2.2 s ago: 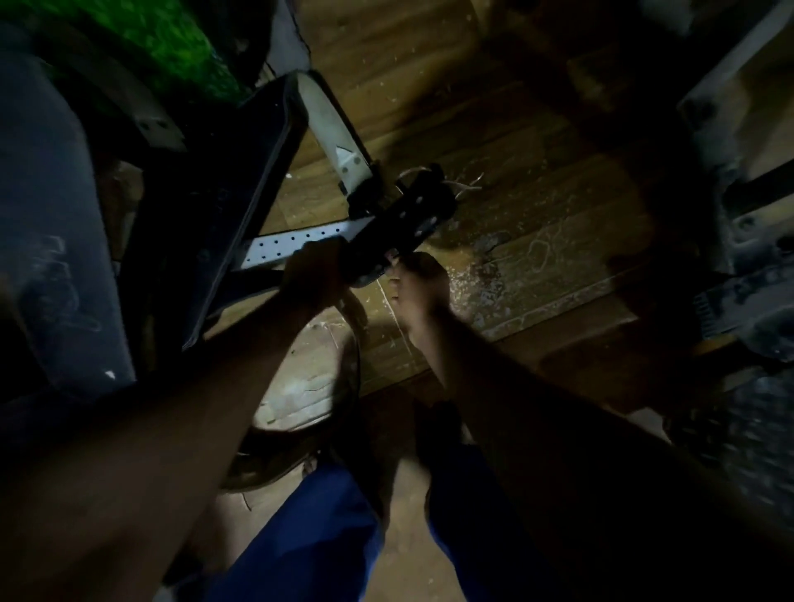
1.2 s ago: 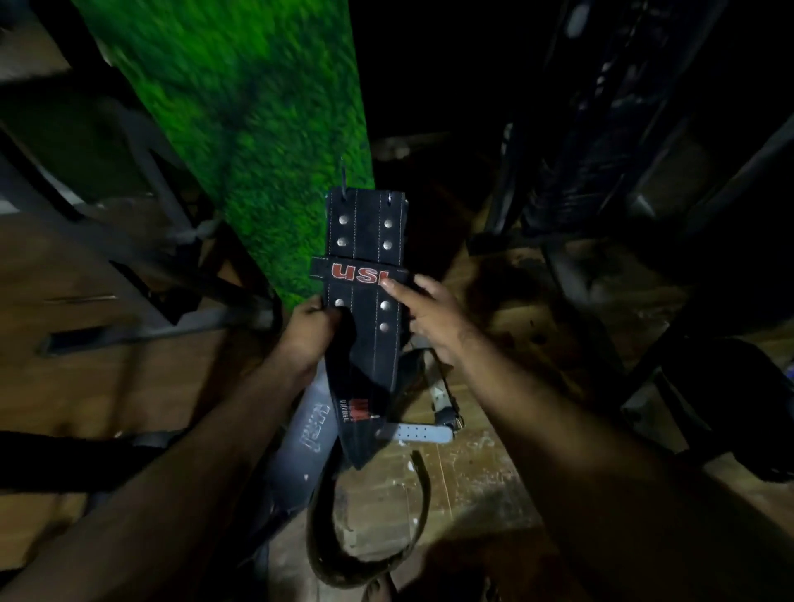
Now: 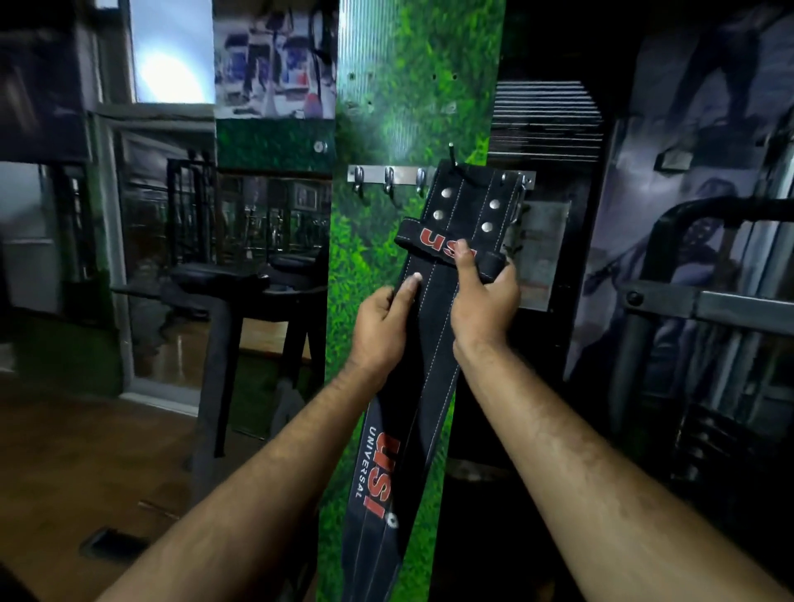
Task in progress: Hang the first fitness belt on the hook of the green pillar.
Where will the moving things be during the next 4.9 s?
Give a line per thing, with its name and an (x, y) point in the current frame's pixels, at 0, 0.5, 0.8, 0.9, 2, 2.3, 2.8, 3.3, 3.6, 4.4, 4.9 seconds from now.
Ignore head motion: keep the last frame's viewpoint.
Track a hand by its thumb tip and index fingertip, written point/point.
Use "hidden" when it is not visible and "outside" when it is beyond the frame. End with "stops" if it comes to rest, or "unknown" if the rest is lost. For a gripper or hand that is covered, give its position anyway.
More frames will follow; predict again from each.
wide black belt with red USI logo: (413, 379) (367, 382) (336, 385) (324, 388) (339, 392) (313, 390) (308, 426) (279, 449) (287, 459) (286, 487) (377, 465)
left hand: (415, 279)/(405, 314) (348, 368)/(346, 408) (305, 334)/(321, 376) (316, 278)/(333, 315) (340, 270)/(350, 277) (321, 256)/(331, 282) (290, 282)/(306, 310) (286, 304)/(295, 327) (276, 311)/(294, 337) (292, 287)/(317, 307) (379, 279)/(401, 306)
right hand: (463, 244)/(472, 255) (416, 234)/(433, 250) (403, 227)/(417, 242) (395, 231)/(406, 248) (388, 229)/(377, 252) (354, 305)/(359, 341) (334, 395)/(347, 429) (295, 398)/(324, 417) (311, 415)/(335, 445) (324, 304)/(349, 325) (417, 306)/(424, 303)

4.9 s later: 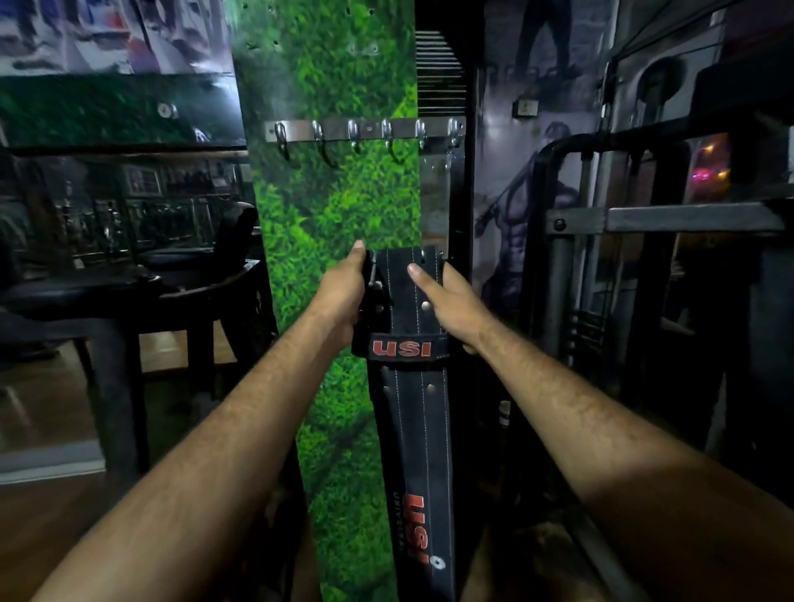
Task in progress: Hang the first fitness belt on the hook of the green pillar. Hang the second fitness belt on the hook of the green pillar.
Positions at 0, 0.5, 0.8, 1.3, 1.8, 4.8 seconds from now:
wide black belt with red USI logo: (413, 428) (472, 327) (481, 279) (470, 278) (465, 299) hidden
left hand: (366, 242)/(397, 266) (423, 194)/(442, 204) (442, 143)/(458, 152) (445, 152)/(458, 176) (453, 245)/(449, 259) outside
right hand: (411, 263)/(408, 260) (479, 190)/(472, 216) (492, 146)/(491, 166) (481, 172)/(476, 196) (464, 258)/(461, 261) outside

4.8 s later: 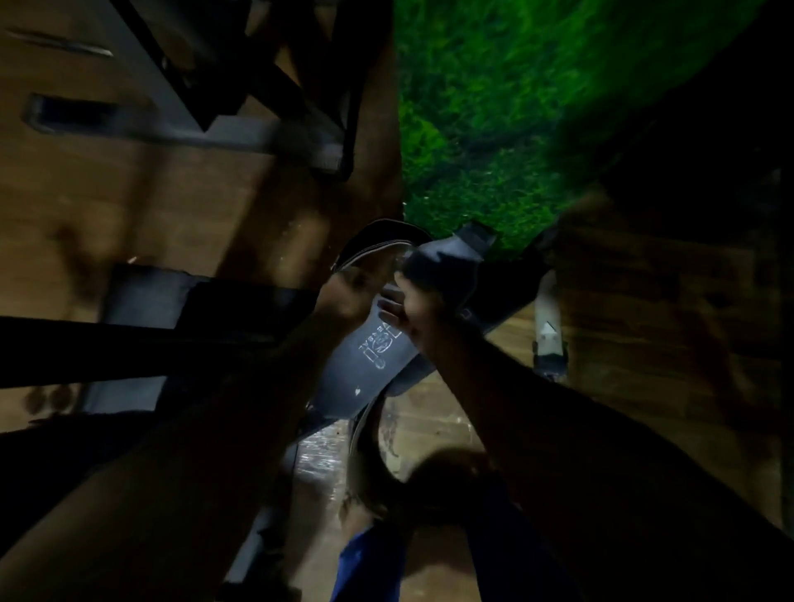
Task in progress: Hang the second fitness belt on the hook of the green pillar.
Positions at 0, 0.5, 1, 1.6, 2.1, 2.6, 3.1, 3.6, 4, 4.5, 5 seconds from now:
black leather belt with red and white logo: (378, 236) (372, 240) (370, 246) (223, 85) hidden hidden hidden hidden hidden hidden hidden
left hand: (370, 289)/(371, 287) (350, 257)/(350, 252) (348, 244)/(337, 233) (179, 17)/outside unknown

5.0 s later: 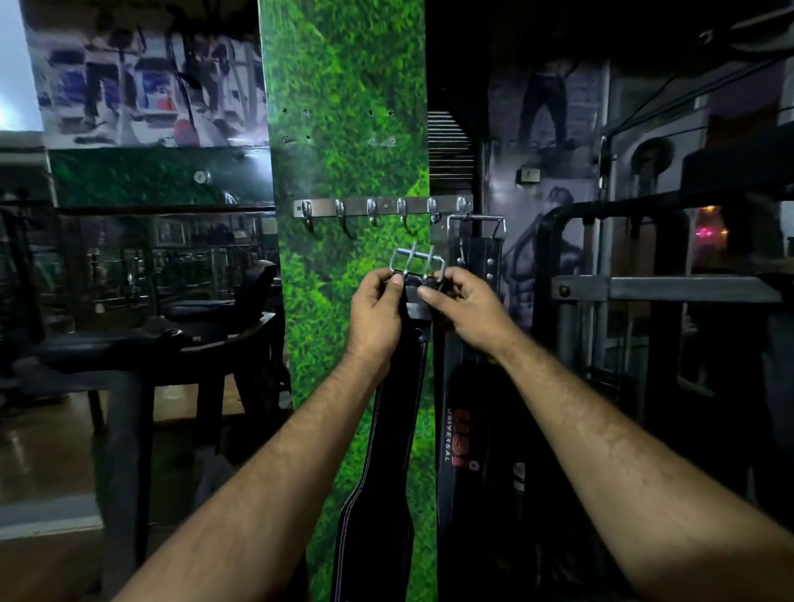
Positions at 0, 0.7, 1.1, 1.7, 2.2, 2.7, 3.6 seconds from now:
black leather belt with red and white logo: (387, 453) (470, 395) (468, 374) (436, 365) (446, 385) (437, 403) (424, 439)
left hand: (401, 277)/(407, 276) (437, 241)/(440, 256) (428, 225)/(433, 247) (417, 230)/(426, 252) (430, 284)/(437, 293) (433, 359)/(431, 372) (434, 494)/(435, 490)
right hand: (416, 294)/(424, 285) (458, 249)/(461, 281) (450, 235)/(465, 258) (439, 238)/(437, 258) (443, 295)/(443, 312) (435, 382)/(445, 398) (440, 495)/(441, 498)

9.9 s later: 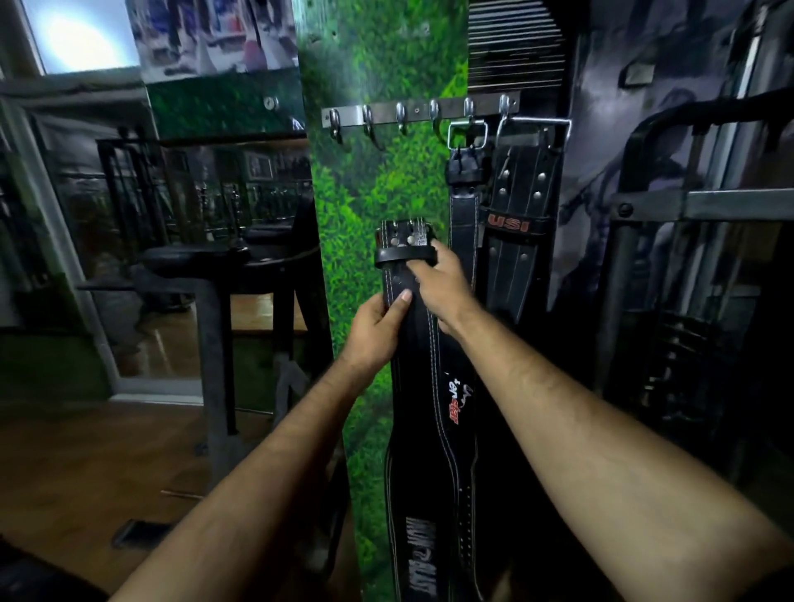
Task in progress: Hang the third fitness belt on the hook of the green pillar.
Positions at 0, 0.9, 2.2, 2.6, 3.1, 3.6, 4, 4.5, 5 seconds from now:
black leather Iron Blast belt: (419, 434) (385, 414) (367, 441) (360, 442) (352, 444) (327, 478) (305, 481) (312, 440) (395, 359)
left hand: (406, 295)/(415, 304) (378, 367)/(366, 391) (361, 331)/(373, 345) (346, 277)/(361, 289) (321, 280)/(337, 291) (310, 293)/(316, 313) (295, 292)/(326, 318) (337, 301)/(335, 313) (378, 201)/(386, 200)
right hand: (410, 263)/(408, 249) (393, 222)/(399, 207) (368, 257)/(366, 247) (361, 305)/(384, 307) (371, 428)/(403, 441) (333, 385)/(363, 409) (345, 349)/(357, 372) (358, 288)/(351, 291) (405, 229)/(401, 225)

